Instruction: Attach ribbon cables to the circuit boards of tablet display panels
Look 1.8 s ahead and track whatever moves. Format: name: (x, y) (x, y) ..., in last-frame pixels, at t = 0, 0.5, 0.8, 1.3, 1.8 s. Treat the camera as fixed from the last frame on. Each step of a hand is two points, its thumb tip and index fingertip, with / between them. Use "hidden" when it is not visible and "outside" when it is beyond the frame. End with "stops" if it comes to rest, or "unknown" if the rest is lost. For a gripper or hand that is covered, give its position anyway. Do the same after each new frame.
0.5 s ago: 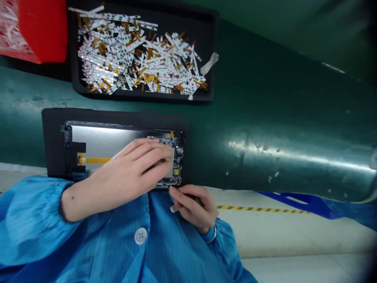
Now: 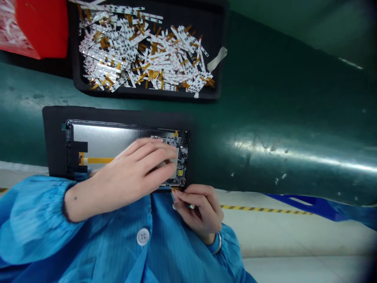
left hand: (167, 173)/(174, 166) (168, 175)/(175, 168) (168, 177)/(176, 170) (171, 186)/(176, 180) (166, 190)/(178, 184)

